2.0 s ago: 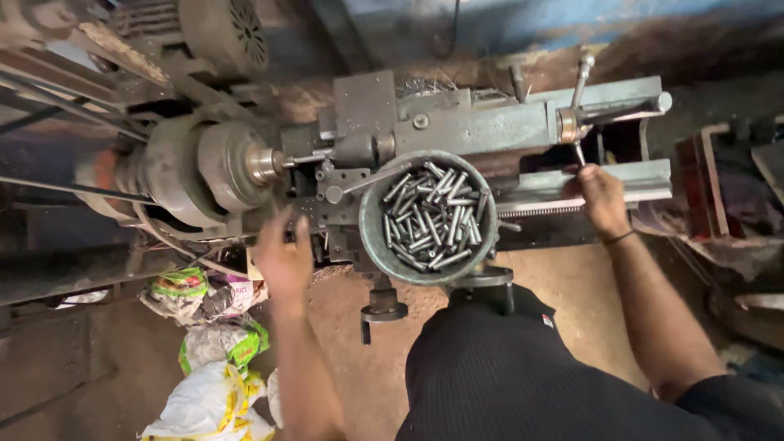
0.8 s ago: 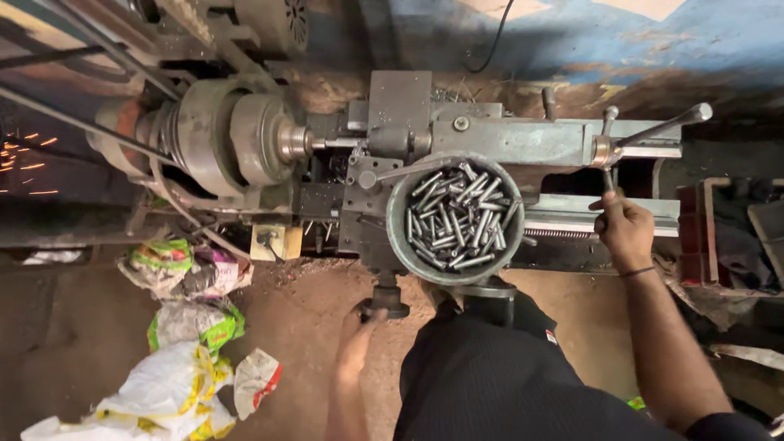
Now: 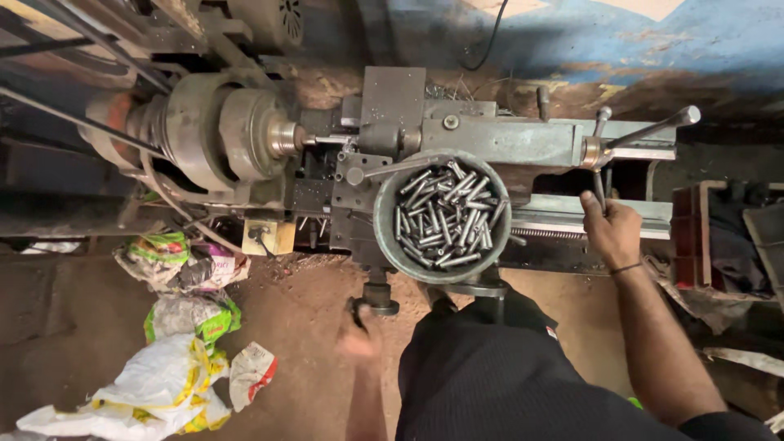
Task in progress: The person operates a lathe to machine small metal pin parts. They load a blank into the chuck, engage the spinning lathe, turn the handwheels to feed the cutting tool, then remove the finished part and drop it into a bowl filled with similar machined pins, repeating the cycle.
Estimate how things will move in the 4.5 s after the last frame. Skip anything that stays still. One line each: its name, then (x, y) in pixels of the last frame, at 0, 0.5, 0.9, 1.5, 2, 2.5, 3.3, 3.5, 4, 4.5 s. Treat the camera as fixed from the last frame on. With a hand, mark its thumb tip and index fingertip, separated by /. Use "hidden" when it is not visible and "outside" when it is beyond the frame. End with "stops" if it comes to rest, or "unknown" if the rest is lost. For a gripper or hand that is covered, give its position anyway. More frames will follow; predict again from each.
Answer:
three-spoke tailstock handwheel: (597, 152) (583, 152) (574, 150) (572, 152) (575, 155) (577, 157) (581, 159) (585, 156) (594, 149) (594, 154)
small steel pin: hidden hidden hidden hidden (305, 125) (330, 139) stops
left hand: (367, 301)/(350, 295) (325, 309)/(338, 314) (387, 248)/(383, 236) (401, 206)/(400, 201) (304, 138)/(296, 125) (308, 145)/(308, 147) (307, 211)/(292, 197) (328, 289)/(323, 292) (366, 306)/(369, 316) (369, 313)/(365, 299)
right hand: (587, 194)/(591, 220) (560, 172)/(578, 181) (605, 110)/(629, 81) (595, 147)/(583, 125) (577, 162)/(577, 146) (576, 162)/(579, 137) (543, 209)/(526, 230) (561, 189)/(559, 197) (584, 160)/(573, 177) (582, 171)/(576, 190)

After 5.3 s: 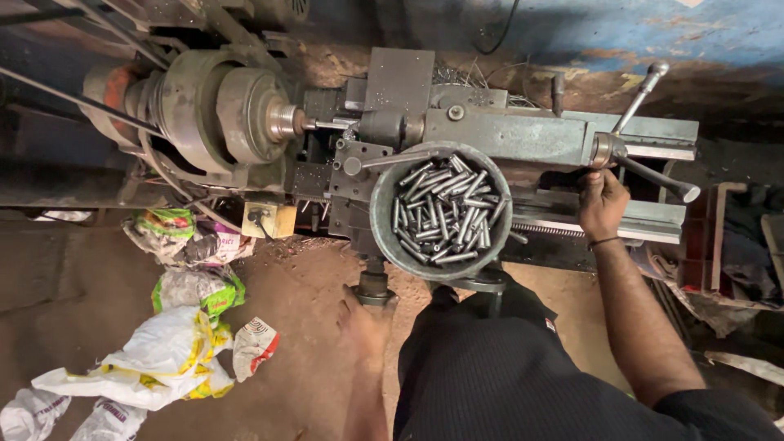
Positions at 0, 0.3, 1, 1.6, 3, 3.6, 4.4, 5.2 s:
three-spoke tailstock handwheel: (609, 149) (609, 150) (602, 149) (592, 146) (590, 151) (586, 151) (595, 152) (596, 151)
left hand: (396, 300)/(345, 285) (387, 295)/(344, 285) (338, 287)/(338, 288) (414, 188)/(415, 173) (309, 127)/(315, 123) (316, 124)/(314, 126) (313, 259)/(305, 260) (385, 301)/(348, 291)
right hand: (594, 169)/(584, 185) (593, 169)/(586, 188) (619, 88)/(641, 86) (648, 102)/(687, 69) (626, 119)/(656, 77) (602, 148)/(604, 126) (580, 179)/(589, 180) (593, 162)/(575, 168)

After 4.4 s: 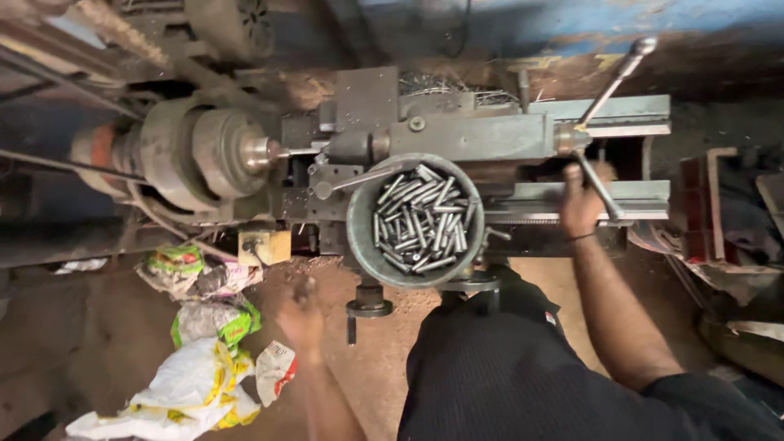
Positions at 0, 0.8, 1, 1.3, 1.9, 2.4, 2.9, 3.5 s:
left hand: (313, 280)/(305, 282) (389, 312)/(353, 306) (385, 308)/(362, 298) (358, 311)/(366, 297) (393, 310)/(347, 304) (358, 300)/(347, 300) (343, 316)/(361, 315) (384, 310)/(336, 308)
right hand: (564, 167)/(573, 166) (574, 148)/(559, 156) (576, 145)/(561, 152) (582, 150)/(562, 151) (580, 152)/(561, 155) (556, 156)/(562, 160) (554, 146)/(560, 150) (659, 50)/(703, 25)

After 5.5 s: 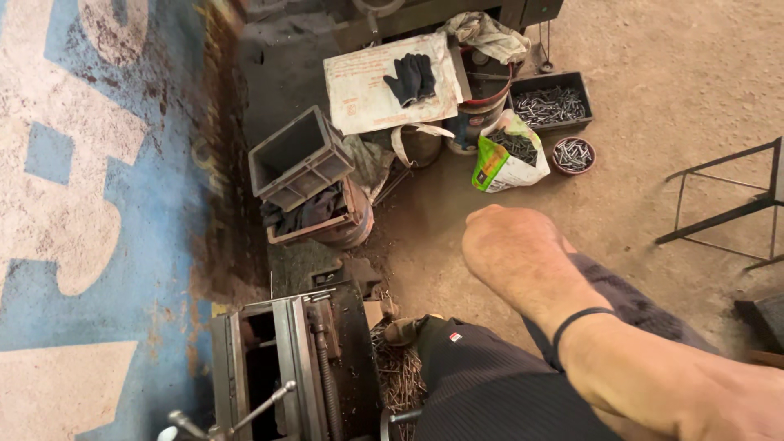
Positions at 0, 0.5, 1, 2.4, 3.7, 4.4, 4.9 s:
three-spoke tailstock handwheel: (218, 434) (218, 434) (218, 434) (218, 434) (254, 379) stops
right hand: (714, 422)/(732, 422) (674, 399)/(704, 399) (501, 373)/(546, 366) (282, 383)/(293, 370) (255, 355)/(236, 356) (265, 321)/(296, 332) (276, 310)/(291, 318)

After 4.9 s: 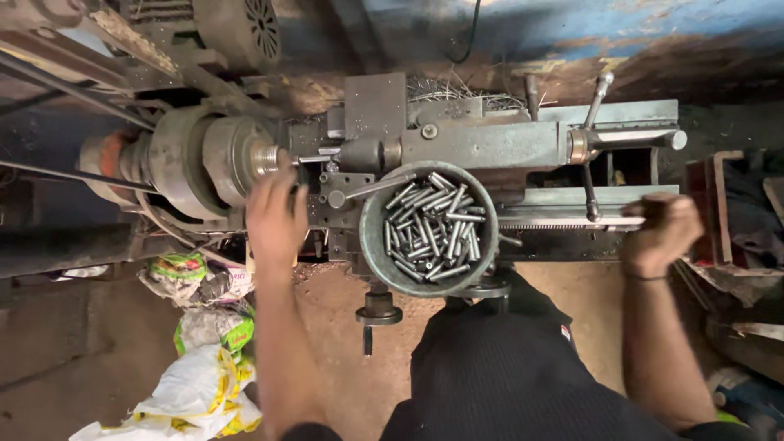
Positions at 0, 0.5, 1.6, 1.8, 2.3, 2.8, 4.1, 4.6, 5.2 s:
small steel pin: hidden hidden hidden hidden hidden hidden (282, 149) (320, 152) (314, 155)
left hand: (301, 193)/(293, 182) (359, 314)/(362, 320) (390, 320)/(367, 298) (400, 318)/(359, 302) (370, 313)/(380, 315) (341, 310)/(341, 313) (285, 151)/(280, 140) (306, 157)/(306, 160) (306, 165)/(302, 146)
right hand: (686, 198)/(648, 201) (606, 182)/(602, 212) (577, 191)/(595, 210) (575, 192)/(594, 212) (584, 188)/(598, 204) (634, 63)/(662, 40) (587, 141)/(572, 113) (569, 144)/(574, 119) (622, 186)/(608, 174)

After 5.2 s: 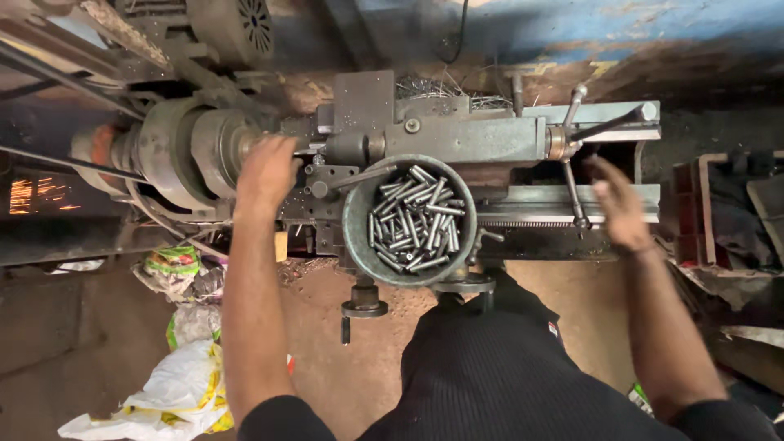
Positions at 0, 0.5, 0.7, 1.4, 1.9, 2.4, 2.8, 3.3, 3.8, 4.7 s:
three-spoke tailstock handwheel: (565, 142) (568, 145) (576, 144) (583, 139) (581, 142) (580, 142) (567, 140) (561, 143) stops
left hand: (298, 161)/(295, 142) (338, 306)/(346, 318) (392, 319)/(391, 325) (386, 317)/(366, 307) (367, 304)/(348, 303) (323, 312)/(338, 312) (392, 247)/(384, 234) (413, 216)/(411, 201) (295, 151)/(297, 142) (285, 160)/(297, 154)
right hand: (607, 185)/(595, 174) (583, 188)/(572, 216) (590, 187)/(573, 213) (593, 183)/(576, 205) (578, 187)/(581, 216) (584, 117)/(594, 99) (595, 103)/(595, 83) (581, 116)/(579, 101) (580, 121)/(578, 101) (627, 135)/(617, 116)

